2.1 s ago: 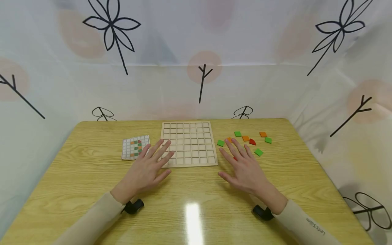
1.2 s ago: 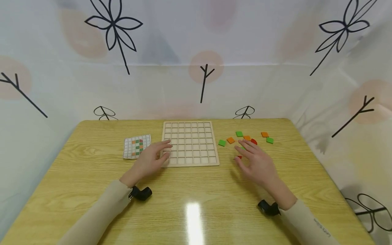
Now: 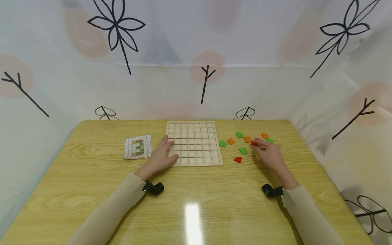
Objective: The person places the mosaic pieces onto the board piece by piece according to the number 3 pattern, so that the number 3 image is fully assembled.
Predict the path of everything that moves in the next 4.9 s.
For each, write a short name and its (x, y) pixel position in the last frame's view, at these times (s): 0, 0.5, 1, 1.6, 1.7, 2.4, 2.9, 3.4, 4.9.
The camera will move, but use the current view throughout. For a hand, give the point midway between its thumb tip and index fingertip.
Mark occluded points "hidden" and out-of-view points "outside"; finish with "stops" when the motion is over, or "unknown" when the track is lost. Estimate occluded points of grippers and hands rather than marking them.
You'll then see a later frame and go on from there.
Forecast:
red quarter-circle tile: (254, 144) (254, 143) (254, 147) (255, 147) (255, 147) (254, 145) (238, 140) (222, 136) (204, 131)
right hand: (259, 144) (259, 145) (259, 148) (259, 147) (260, 147) (260, 144) (244, 140) (228, 136) (209, 129)

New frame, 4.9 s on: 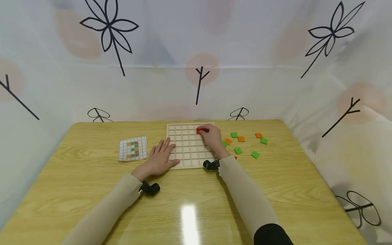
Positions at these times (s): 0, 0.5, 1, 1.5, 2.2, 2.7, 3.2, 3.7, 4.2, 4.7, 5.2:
right hand: (204, 129) (205, 130) (204, 131) (204, 131) (215, 125) (234, 131) (256, 143) (261, 152) (262, 154) (261, 154) (259, 155)

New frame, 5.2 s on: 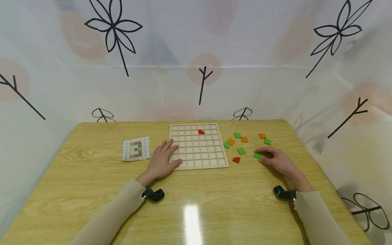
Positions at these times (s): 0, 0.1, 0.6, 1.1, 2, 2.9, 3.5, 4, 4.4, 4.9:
green square tile: (258, 156) (257, 156) (256, 156) (253, 151) (219, 137) (198, 133) stops
right hand: (263, 156) (263, 156) (263, 155) (259, 152) (224, 137) (204, 132) (202, 132) (202, 132) (202, 133) (207, 128)

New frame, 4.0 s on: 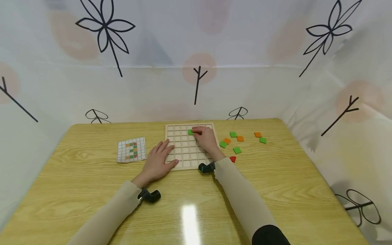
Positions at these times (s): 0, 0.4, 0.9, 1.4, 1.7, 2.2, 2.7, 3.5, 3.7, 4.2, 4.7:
orange square tile: (240, 139) (240, 139) (240, 139) (240, 139) (240, 139) (240, 138) (241, 138) (243, 139) (243, 139) (241, 137) (227, 133)
right hand: (197, 132) (198, 133) (202, 128) (223, 128) (235, 133) (247, 137) (248, 137) (248, 140) (248, 139) (245, 138) (231, 134)

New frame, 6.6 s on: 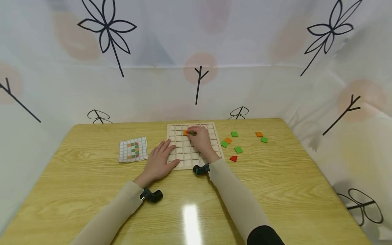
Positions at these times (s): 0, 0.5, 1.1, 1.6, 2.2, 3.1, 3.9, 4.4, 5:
green square tile: (238, 150) (238, 150) (238, 150) (238, 150) (238, 150) (238, 150) (239, 151) (236, 147) (223, 143)
right hand: (191, 134) (191, 134) (192, 132) (201, 125) (225, 131) (245, 145) (243, 149) (241, 147) (228, 144)

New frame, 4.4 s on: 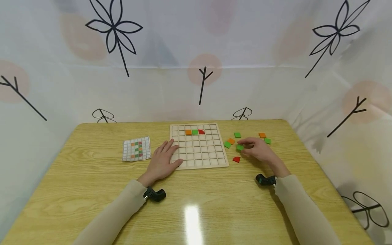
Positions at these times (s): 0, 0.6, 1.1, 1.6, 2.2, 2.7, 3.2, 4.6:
green square tile: (239, 148) (226, 143) (213, 139) (205, 136) stops
right hand: (245, 147) (231, 144) (218, 140) (211, 137) (209, 137) (208, 137) (208, 137) (234, 134)

